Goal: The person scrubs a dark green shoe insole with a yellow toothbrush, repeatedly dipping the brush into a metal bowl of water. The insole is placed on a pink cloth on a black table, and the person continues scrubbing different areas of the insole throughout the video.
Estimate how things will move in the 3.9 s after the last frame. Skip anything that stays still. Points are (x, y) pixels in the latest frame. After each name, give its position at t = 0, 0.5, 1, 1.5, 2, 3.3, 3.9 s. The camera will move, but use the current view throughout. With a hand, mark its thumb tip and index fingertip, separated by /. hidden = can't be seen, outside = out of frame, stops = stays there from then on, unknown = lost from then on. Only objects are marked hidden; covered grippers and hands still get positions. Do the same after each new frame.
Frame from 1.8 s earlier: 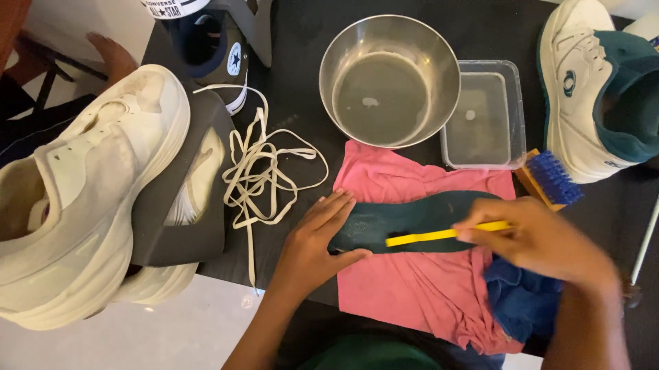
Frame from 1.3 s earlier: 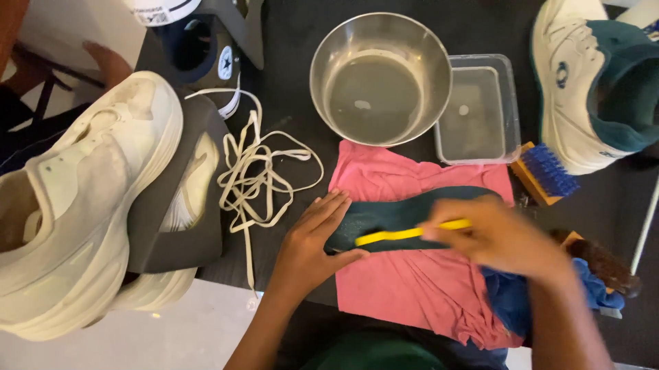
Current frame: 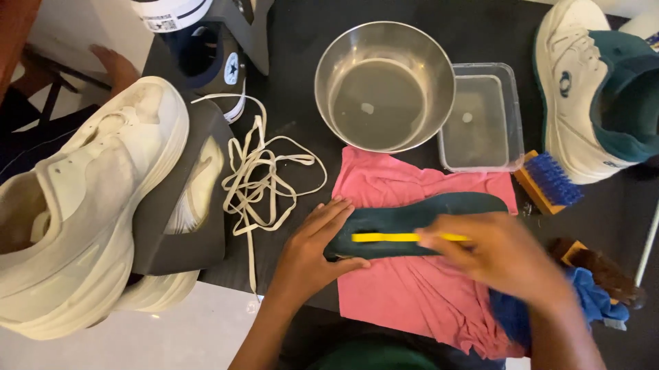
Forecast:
yellow toothbrush: (412, 237) (428, 240) (400, 242) (465, 242) (541, 178) (423, 131) (420, 131)
left hand: (371, 265)/(353, 208) (370, 265)/(351, 208) (371, 265)/(353, 206) (372, 264)/(354, 207) (376, 267)/(353, 210) (384, 197)/(381, 154) (384, 192)/(380, 152)
right hand: (426, 248)/(420, 246) (432, 244)/(437, 257) (420, 250)/(425, 258) (467, 246)/(471, 255) (576, 204)/(570, 198) (436, 153)/(434, 137) (436, 151)/(434, 140)

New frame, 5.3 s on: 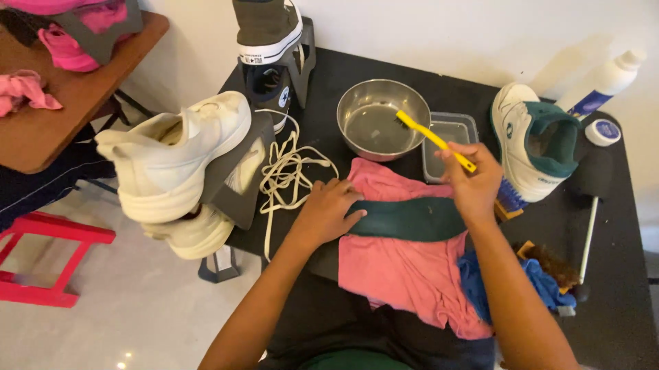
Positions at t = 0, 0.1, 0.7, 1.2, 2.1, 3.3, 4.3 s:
yellow toothbrush: (436, 140) (438, 142) (456, 180) (428, 238) (400, 237) (440, 234) (422, 234)
dark green insole: (408, 219) (409, 220) (427, 232) (421, 227) stops
left hand: (358, 212)/(359, 199) (360, 216)/(360, 203) (384, 249)/(379, 215) (386, 248)/(378, 211) (383, 253)/(377, 212) (384, 253)/(375, 209) (384, 254)/(372, 208)
right hand: (444, 153)/(447, 146) (446, 152)/(450, 147) (462, 174)/(471, 186) (422, 240)/(459, 250) (394, 237)/(429, 248) (425, 236)/(463, 249) (406, 236)/(421, 243)

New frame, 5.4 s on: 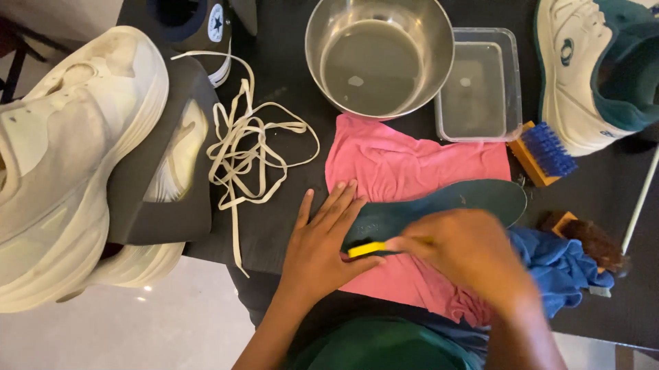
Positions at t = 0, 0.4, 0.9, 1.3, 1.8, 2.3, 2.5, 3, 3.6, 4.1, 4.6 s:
yellow toothbrush: (396, 245) (428, 219) (409, 209) (426, 202) (397, 212) (423, 223) (395, 231) (430, 243) (433, 235) (449, 228) (431, 252)
dark green insole: (430, 211) (426, 226) (427, 223) (432, 223) (430, 221) (432, 229) (433, 224) (434, 225) (435, 217) stops
left hand: (385, 261)/(364, 199) (347, 228)/(332, 226) (337, 223)/(333, 230) (338, 226)/(334, 231) (343, 227)/(338, 232) (342, 227)/(335, 233) (341, 228)/(336, 233) (350, 237)/(338, 242) (355, 236)/(332, 244) (351, 235)/(331, 243) (348, 237)/(330, 244)
right hand: (395, 245)/(413, 248) (417, 221)/(442, 221) (399, 215)/(414, 209) (415, 203)/(423, 203) (388, 209)/(406, 217) (410, 224)/(420, 231) (389, 232)/(396, 234) (419, 243)/(435, 247) (425, 240)/(451, 247) (436, 234)/(450, 238) (422, 258)/(429, 258)

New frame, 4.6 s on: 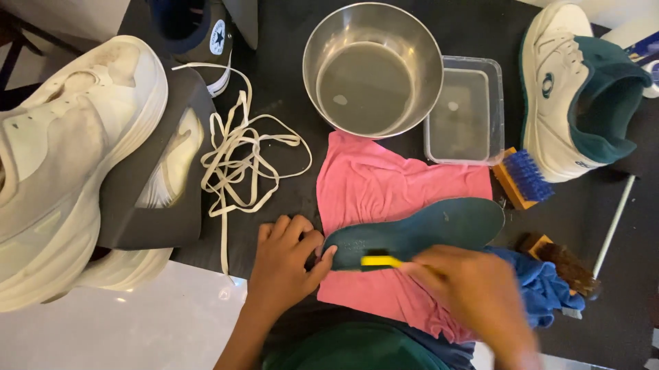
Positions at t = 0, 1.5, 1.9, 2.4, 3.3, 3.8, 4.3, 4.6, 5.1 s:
yellow toothbrush: (412, 266) (370, 242) (374, 254) (424, 267) (388, 238) (403, 227) (375, 239) (375, 248) (406, 229)
left hand: (332, 249)/(314, 255) (317, 246)/(316, 249) (319, 244)/(315, 259) (319, 249)/(316, 260) (323, 248)/(321, 255) stops
right hand: (403, 271)/(410, 271) (364, 243)/(374, 243) (369, 249)/(374, 259) (412, 265)/(412, 272) (378, 241)/(379, 243) (390, 231)/(389, 237) (375, 245)/(378, 250) (373, 248)/(378, 258) (392, 235)/(394, 241)

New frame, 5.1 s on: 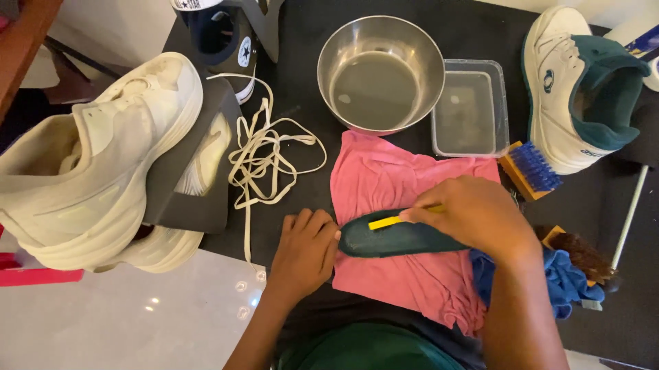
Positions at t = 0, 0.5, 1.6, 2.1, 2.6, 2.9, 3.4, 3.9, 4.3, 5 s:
yellow toothbrush: (414, 215) (392, 218) (382, 242) (403, 264) (389, 255) (460, 185) (425, 134) (416, 141) (409, 173) (416, 142)
dark green insole: (422, 231) (423, 227) (426, 216) stops
metal bowl: (380, 75) (380, 75) (380, 75) (380, 75) (380, 75) (380, 75) (380, 75) (382, 82) (383, 91) (381, 86)
left hand: (337, 232)/(334, 244) (337, 232)/(333, 245) (334, 236)/(333, 242) (331, 239)/(333, 243) (330, 238)/(330, 242) (336, 221)/(337, 220) (362, 142)/(380, 127) (355, 140)/(377, 132) (354, 146)/(382, 135) (357, 133)/(379, 130)
right hand: (400, 220)/(403, 227) (387, 222)/(389, 229) (374, 243)/(381, 250) (389, 260)/(400, 277) (382, 252)/(403, 274) (456, 199)/(472, 195) (435, 150)/(439, 135) (422, 172)/(434, 161) (417, 188)/(424, 186) (420, 155)/(426, 152)

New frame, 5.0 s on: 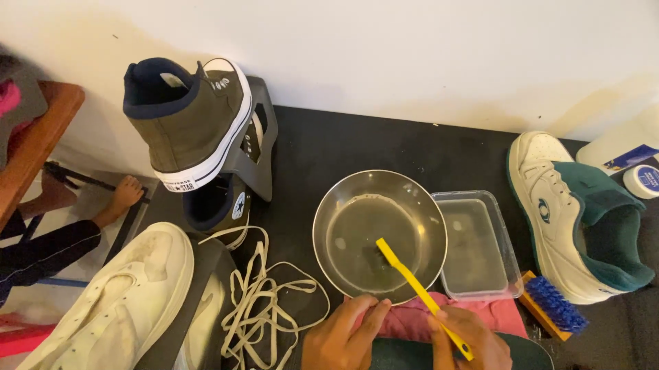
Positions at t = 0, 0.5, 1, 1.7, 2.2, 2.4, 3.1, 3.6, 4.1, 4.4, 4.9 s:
yellow toothbrush: (424, 297) (431, 288) (494, 323) outside outside outside outside outside outside outside outside
dark green insole: (438, 356) (438, 356) (459, 359) (452, 344) (454, 344) (453, 350) (454, 346) (453, 341) (454, 343) (455, 341) (448, 346)
left hand: (363, 312)/(386, 304) (373, 326)/(383, 304) outside/(381, 369) outside/(367, 354) outside/(366, 357) outside/(366, 358) outside/(366, 361) outside/(365, 361) outside/(362, 361) outside/(360, 360) outside
right hand: (432, 311)/(438, 312) (445, 313)/(455, 305) (522, 344)/(530, 347) outside outside outside outside outside outside outside outside

